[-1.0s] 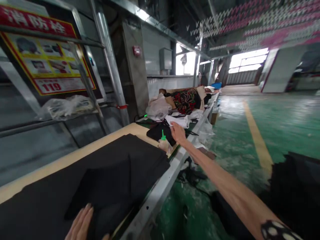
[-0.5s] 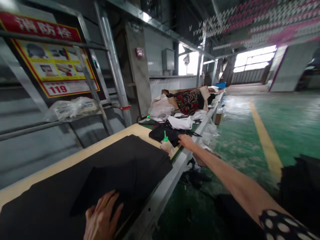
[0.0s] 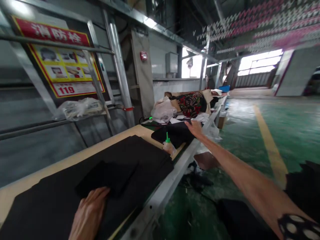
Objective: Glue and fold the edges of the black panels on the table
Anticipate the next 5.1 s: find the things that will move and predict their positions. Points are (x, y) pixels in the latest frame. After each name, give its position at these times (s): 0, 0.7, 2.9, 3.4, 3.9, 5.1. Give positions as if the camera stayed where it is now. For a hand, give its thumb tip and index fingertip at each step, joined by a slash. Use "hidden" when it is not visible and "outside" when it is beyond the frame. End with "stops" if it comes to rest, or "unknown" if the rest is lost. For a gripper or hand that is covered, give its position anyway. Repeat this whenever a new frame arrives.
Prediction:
glue bottle with green nozzle: (168, 147) (168, 147) (168, 147) hidden hidden (88, 180)
black fabric panel: (107, 180) (70, 217) (71, 224) (80, 220) stops
black fabric panel: (175, 132) (141, 173) (131, 184) stops
left hand: (102, 200)/(108, 192) outside (112, 222)/(118, 214) (75, 216)/(74, 203) (71, 220)/(67, 204) (64, 223)/(56, 215)
right hand: (184, 120)/(186, 125) (125, 191)/(131, 191) (174, 141)/(173, 141) unknown

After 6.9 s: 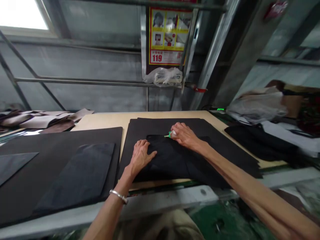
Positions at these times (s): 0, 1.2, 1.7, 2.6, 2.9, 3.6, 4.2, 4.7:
glue bottle with green nozzle: (176, 135) (167, 133) (229, 141) (195, 142) (211, 142) (219, 143) (263, 136) (257, 138)
left hand: (154, 151)/(151, 145) (153, 148)/(150, 146) (180, 146)/(181, 142) (187, 157)/(185, 149) stops
right hand: (174, 136)/(172, 132) (165, 135)/(167, 129) (226, 145)/(228, 137) (194, 145)/(192, 138) (211, 145)/(207, 138) (218, 146)/(215, 140) (269, 136)/(267, 135) (260, 135)/(258, 139)

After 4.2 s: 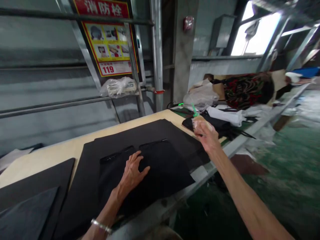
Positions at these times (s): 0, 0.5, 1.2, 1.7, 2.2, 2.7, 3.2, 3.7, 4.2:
glue bottle with green nozzle: (199, 124) (200, 125) (198, 134) (195, 135) (195, 135) (195, 135) (195, 135) hidden hidden
black fabric panel: (118, 180) (118, 180) (118, 180) (118, 180) (114, 182) (112, 187) (112, 186) (113, 177) (107, 181)
left hand: (146, 166)/(144, 159) (147, 165)/(145, 159) (147, 165)/(145, 159) (146, 201)/(146, 193) (90, 220)/(95, 215) (76, 232)/(80, 226) (71, 233)/(75, 227) (84, 236)/outside (75, 224)/(87, 232)
right hand: (201, 124)/(202, 122) (201, 123)/(202, 126) (200, 137)/(203, 135) (160, 145)/(157, 143) (141, 152)/(138, 152) (142, 159)/(138, 160) (139, 158)/(139, 160) (98, 124)/(105, 121) (89, 154)/(91, 153)

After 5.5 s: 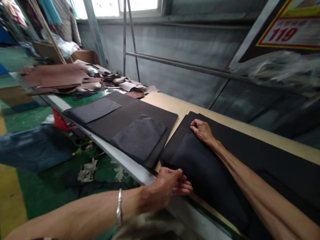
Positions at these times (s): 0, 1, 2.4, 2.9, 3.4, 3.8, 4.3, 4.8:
black fabric panel: (201, 165) (194, 162) (203, 162) stops
left hand: (181, 168)/(187, 178) (178, 167)/(181, 177) (183, 166)/(186, 164) (195, 145)/(195, 146) (205, 146)/(209, 139) (204, 148)/(208, 143) stops
right hand: (191, 126)/(192, 127) (194, 123)/(192, 121) (185, 130)/(189, 129) (229, 140)/(229, 144) (228, 140)/(226, 136) (225, 143)/(227, 136) (224, 144)/(223, 137) (223, 141)/(215, 132)

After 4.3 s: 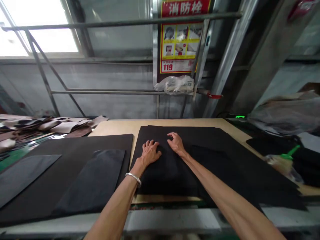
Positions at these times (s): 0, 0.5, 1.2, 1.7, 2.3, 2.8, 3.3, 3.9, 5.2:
black fabric panel: (218, 173) (218, 173) (218, 173) (218, 173) (218, 173) (218, 173) (221, 185) (227, 193) (234, 166)
left hand: (159, 152)/(159, 145) (159, 151)/(159, 145) (150, 147)/(150, 139) (151, 146)/(152, 141) (158, 148)/(157, 147) (163, 146)/(162, 146) (227, 162)/(234, 163) (231, 166)/(236, 168) (209, 138)/(212, 139)
right hand: (169, 140)/(167, 136) (167, 139)/(161, 135) (168, 145)/(166, 144) (155, 155)/(158, 147) (167, 180)/(168, 168) (286, 222)/(277, 219) (268, 219)/(260, 226) (287, 226)/(272, 225) (245, 180)/(236, 178)

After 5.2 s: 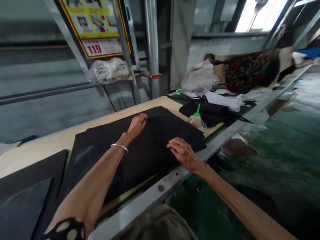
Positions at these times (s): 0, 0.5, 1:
left hand: (144, 121)/(147, 120) (147, 126)/(151, 125) (159, 151)/(164, 148)
right hand: (171, 146)/(166, 147) (170, 152)/(164, 153) (167, 152)/(165, 154)

